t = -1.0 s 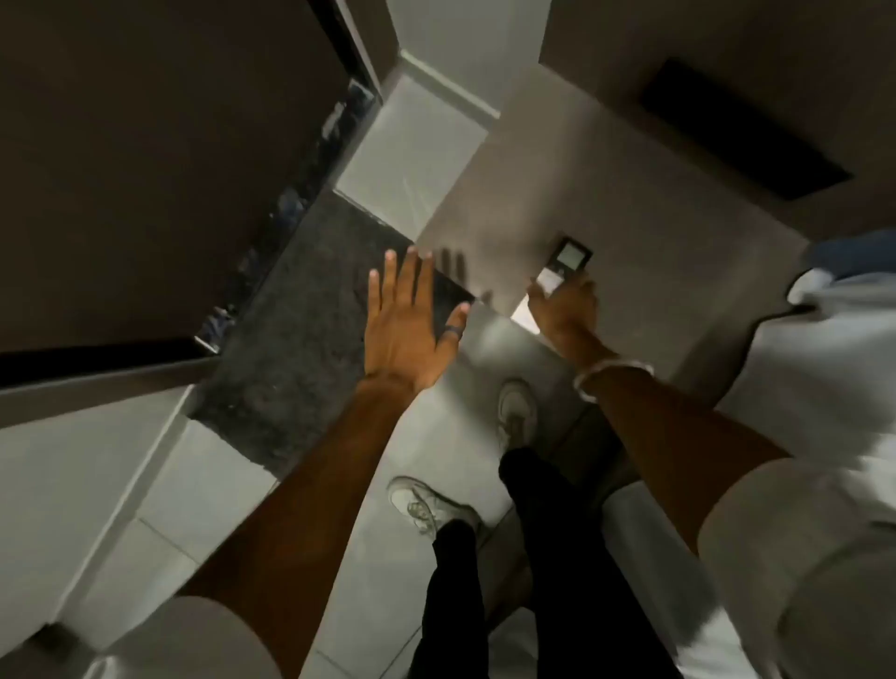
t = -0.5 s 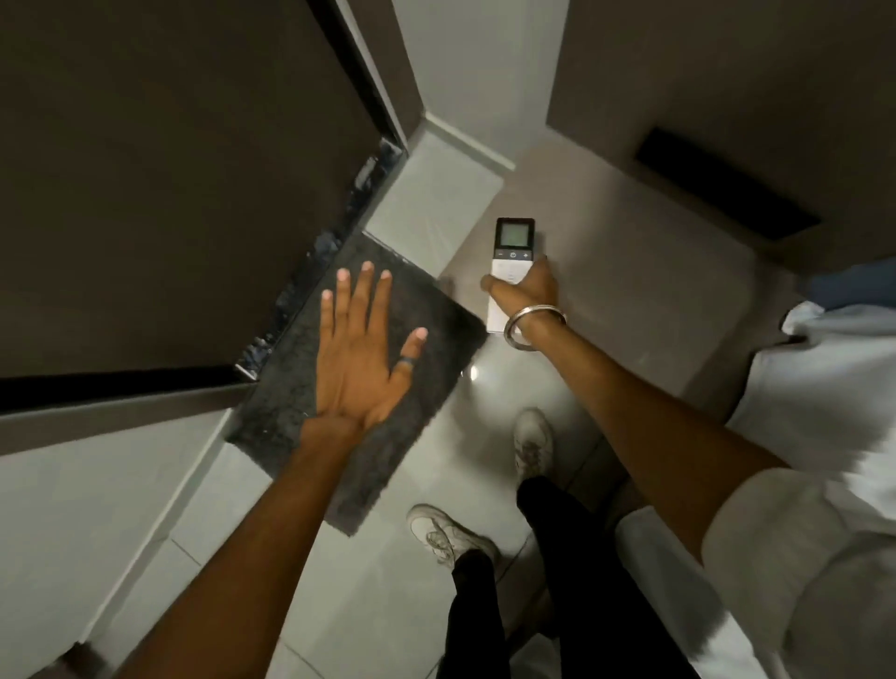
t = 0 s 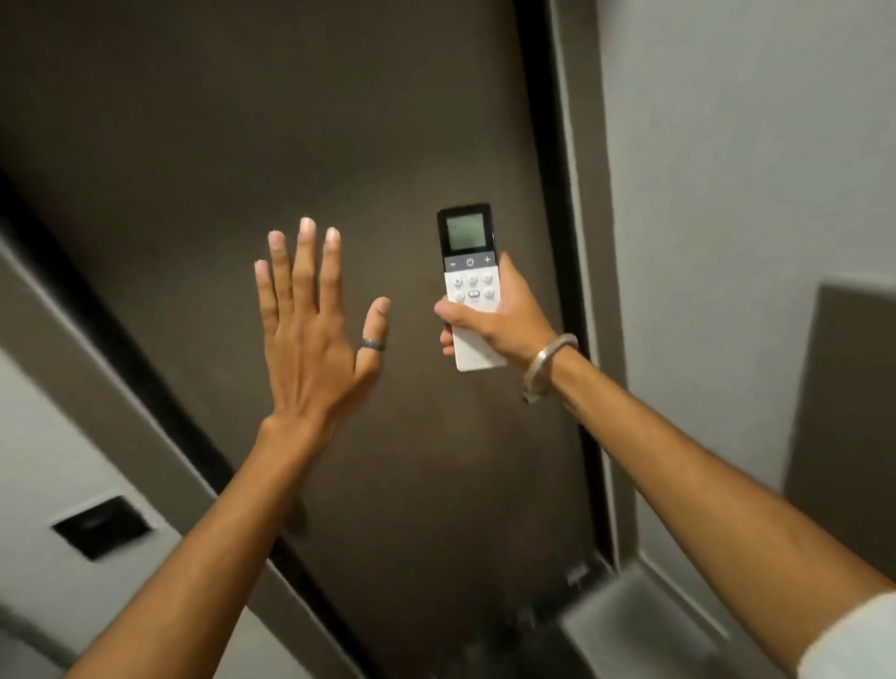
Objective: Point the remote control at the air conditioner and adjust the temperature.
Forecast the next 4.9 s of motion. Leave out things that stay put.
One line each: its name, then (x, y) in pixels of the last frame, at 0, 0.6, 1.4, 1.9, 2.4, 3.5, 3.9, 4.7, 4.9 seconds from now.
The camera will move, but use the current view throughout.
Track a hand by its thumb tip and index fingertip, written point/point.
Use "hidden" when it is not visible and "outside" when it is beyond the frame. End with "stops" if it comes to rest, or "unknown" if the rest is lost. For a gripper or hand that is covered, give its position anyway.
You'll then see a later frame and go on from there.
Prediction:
white and black air conditioner remote: (472, 287) (202, 120) (227, 74) (219, 75) (219, 114) (193, 81) (156, 70) (198, 63) (201, 60)
left hand: (375, 299)/(321, 233) (74, 168)/outside (70, 117)/outside (59, 128)/outside (24, 161)/outside outside outside outside outside
right hand: (441, 314)/(468, 285) (170, 103)/(163, 84) (195, 52)/(182, 33) (185, 53)/(171, 32) (187, 88)/(167, 55) (140, 41)/(133, 17) outside/(101, 18) outside/(141, 7) outside/(144, 13)

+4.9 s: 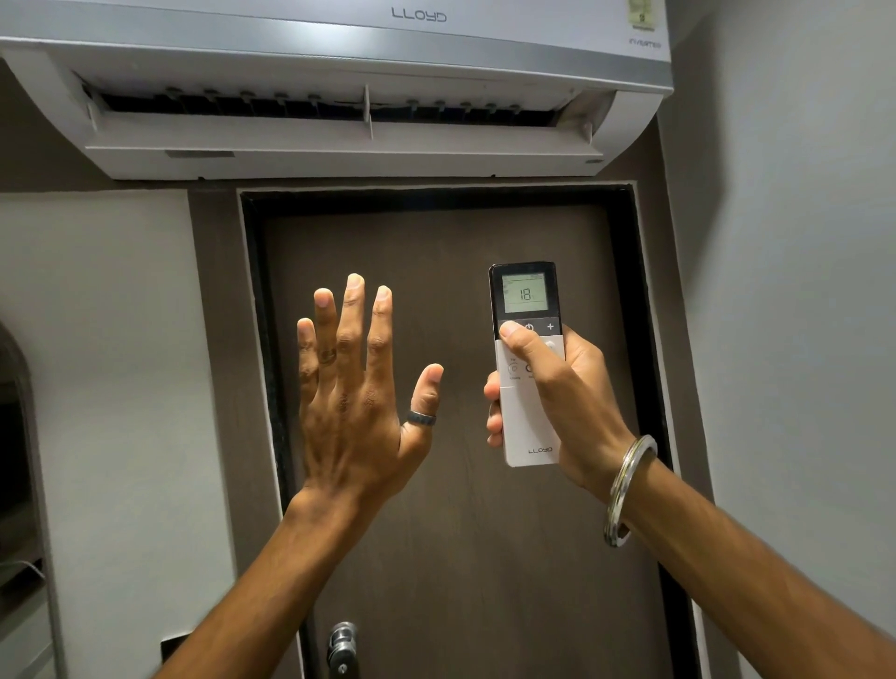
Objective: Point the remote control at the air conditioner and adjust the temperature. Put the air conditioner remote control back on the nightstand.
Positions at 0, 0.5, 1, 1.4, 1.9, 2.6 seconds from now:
white and black air conditioner remote: (531, 364) (524, 361) (536, 353) (565, 426) outside outside
left hand: (431, 359)/(373, 289) (435, 356)/(376, 284) (442, 354)/(384, 284) (495, 442)/(448, 375) outside outside
right hand: (506, 323)/(506, 340) (498, 323)/(500, 340) (513, 313)/(514, 330) (534, 439)/(579, 420) outside outside

